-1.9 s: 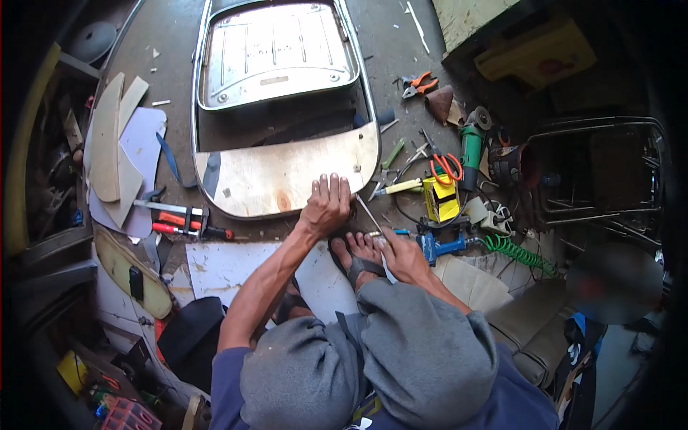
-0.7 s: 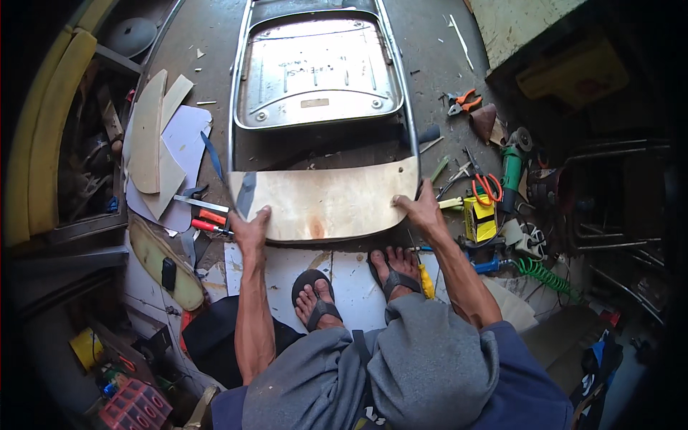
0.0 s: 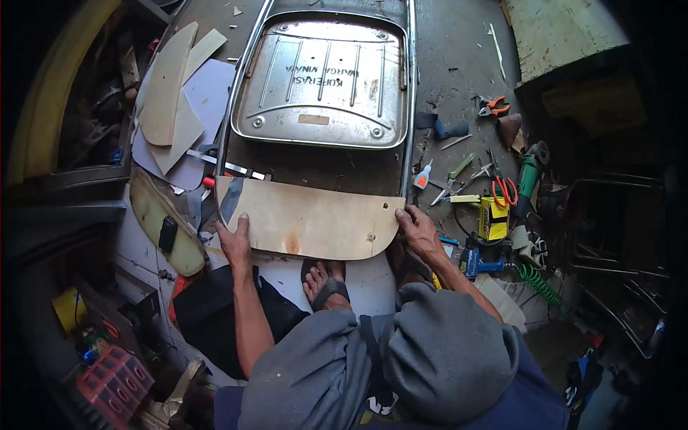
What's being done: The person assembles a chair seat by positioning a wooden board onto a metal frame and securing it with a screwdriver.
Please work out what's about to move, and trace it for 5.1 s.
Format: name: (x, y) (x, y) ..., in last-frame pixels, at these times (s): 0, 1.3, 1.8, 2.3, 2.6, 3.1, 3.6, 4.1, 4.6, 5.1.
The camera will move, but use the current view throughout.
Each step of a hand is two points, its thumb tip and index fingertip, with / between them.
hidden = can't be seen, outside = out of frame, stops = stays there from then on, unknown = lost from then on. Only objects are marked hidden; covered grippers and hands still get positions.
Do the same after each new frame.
chrome folding chair with black seat and plywood backrest: (317, 120) (317, 118) (318, 117) (317, 118) (317, 118) (315, 118) (314, 118) (318, 118) (318, 116) (270, 45)
yellow-handled screwdriver: (435, 279) (435, 279) (435, 279) (435, 279) (435, 279) (435, 279) (435, 279) (435, 261) (443, 249) (446, 200)
left hand: (243, 214)/(228, 212) (239, 198)/(221, 204) (235, 176)/(220, 187) (230, 179)/(218, 183) (230, 179)/(218, 184) (230, 179)/(218, 185) (229, 185)/(211, 186) (340, 250)/(322, 220) (351, 246)/(358, 217) (288, 244)/(275, 192)
right hand: (399, 210)/(400, 214) (401, 206)/(401, 213) (401, 205)/(400, 213) (407, 202)/(396, 207) (407, 203)/(396, 208) (407, 202)/(397, 207) (424, 231)/(422, 230) (398, 247)/(403, 234) (404, 245)/(409, 234) (444, 220)/(440, 200)

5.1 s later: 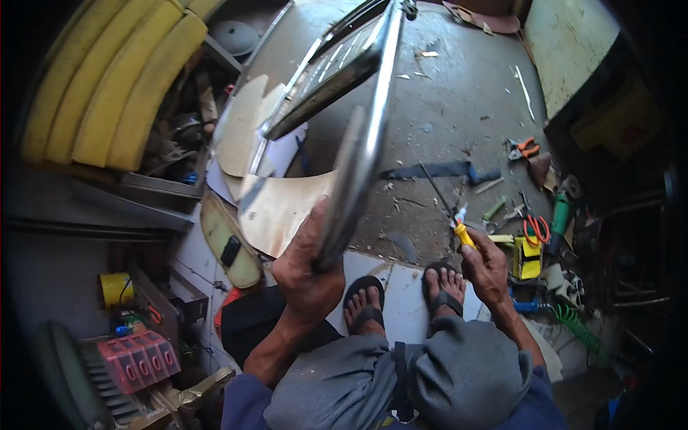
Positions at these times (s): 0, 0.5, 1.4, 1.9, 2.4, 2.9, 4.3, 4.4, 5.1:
chrome folding chair with black seat and plywood backrest: (323, 107) (284, 132) (331, 169) (329, 169) (337, 165) (338, 165) (331, 166) stops
yellow-handled screwdriver: (458, 227) (408, 238) (441, 236) (440, 234) (447, 233) (439, 215) (432, 211) (429, 211) (441, 209)
left hand: (328, 254)/(321, 210) (282, 255)/(260, 239) (304, 267)/(310, 261) (306, 269)/(310, 265) (304, 270)/(308, 267) (306, 270)/(312, 268) (306, 266)/(315, 260) stops
right hand: (465, 250)/(463, 235) (437, 255)/(436, 233) (460, 251)/(463, 239) (463, 242)/(466, 240) (464, 235)/(463, 250) (462, 222)/(468, 225) (457, 221)/(454, 211) (454, 219)/(450, 207) (444, 219)/(449, 215)

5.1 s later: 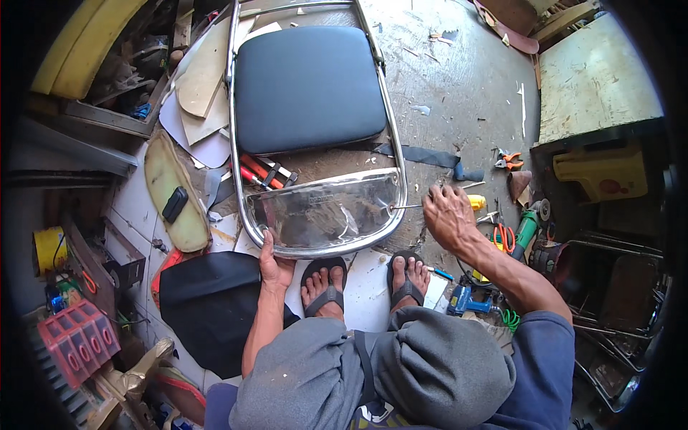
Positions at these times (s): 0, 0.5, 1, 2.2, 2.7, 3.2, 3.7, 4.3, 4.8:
yellow-handled screwdriver: (443, 204) (445, 203) (446, 203) (409, 274) (434, 202) (432, 201) (438, 185) (445, 176) (444, 175)
right hand: (428, 210)/(432, 206) (420, 208)/(424, 205) (412, 206)/(416, 201) (403, 279)/(407, 265) (442, 213)/(433, 198) (443, 212)/(433, 196) (447, 193)/(445, 185) (441, 182)/(444, 176) (432, 180)/(433, 176)

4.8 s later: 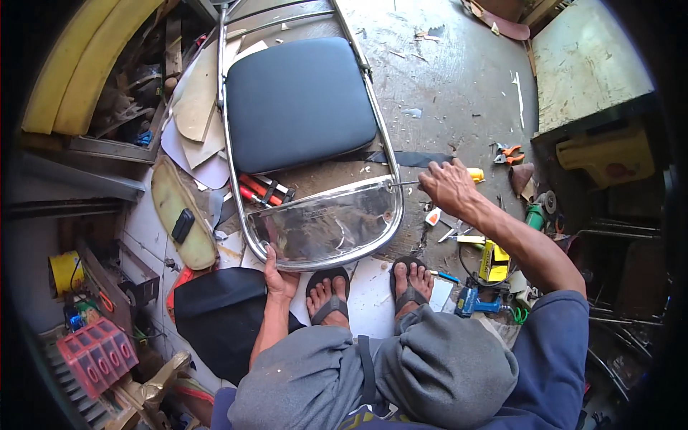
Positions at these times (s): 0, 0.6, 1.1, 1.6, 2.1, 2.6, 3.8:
chrome folding chair with black seat and plywood backrest: (305, 138) (306, 138) (305, 138) (306, 138) (306, 137) (308, 136) (360, 111)
yellow-handled screwdriver: (441, 178) (444, 176) (444, 182) (442, 176) (433, 201) (432, 198) (422, 247)
left hand: (267, 246)/(282, 237) (268, 246)/(283, 236) (268, 245)/(283, 235) (266, 245)/(282, 235) (266, 246)/(283, 236) (266, 246)/(281, 237) (390, 227)/(395, 222)
right hand: (429, 185)/(431, 180) (416, 184)/(423, 181) (414, 183)/(416, 176) (404, 182)/(408, 179) (387, 182)/(399, 181) (397, 186)/(402, 180) (433, 273)/(428, 241)

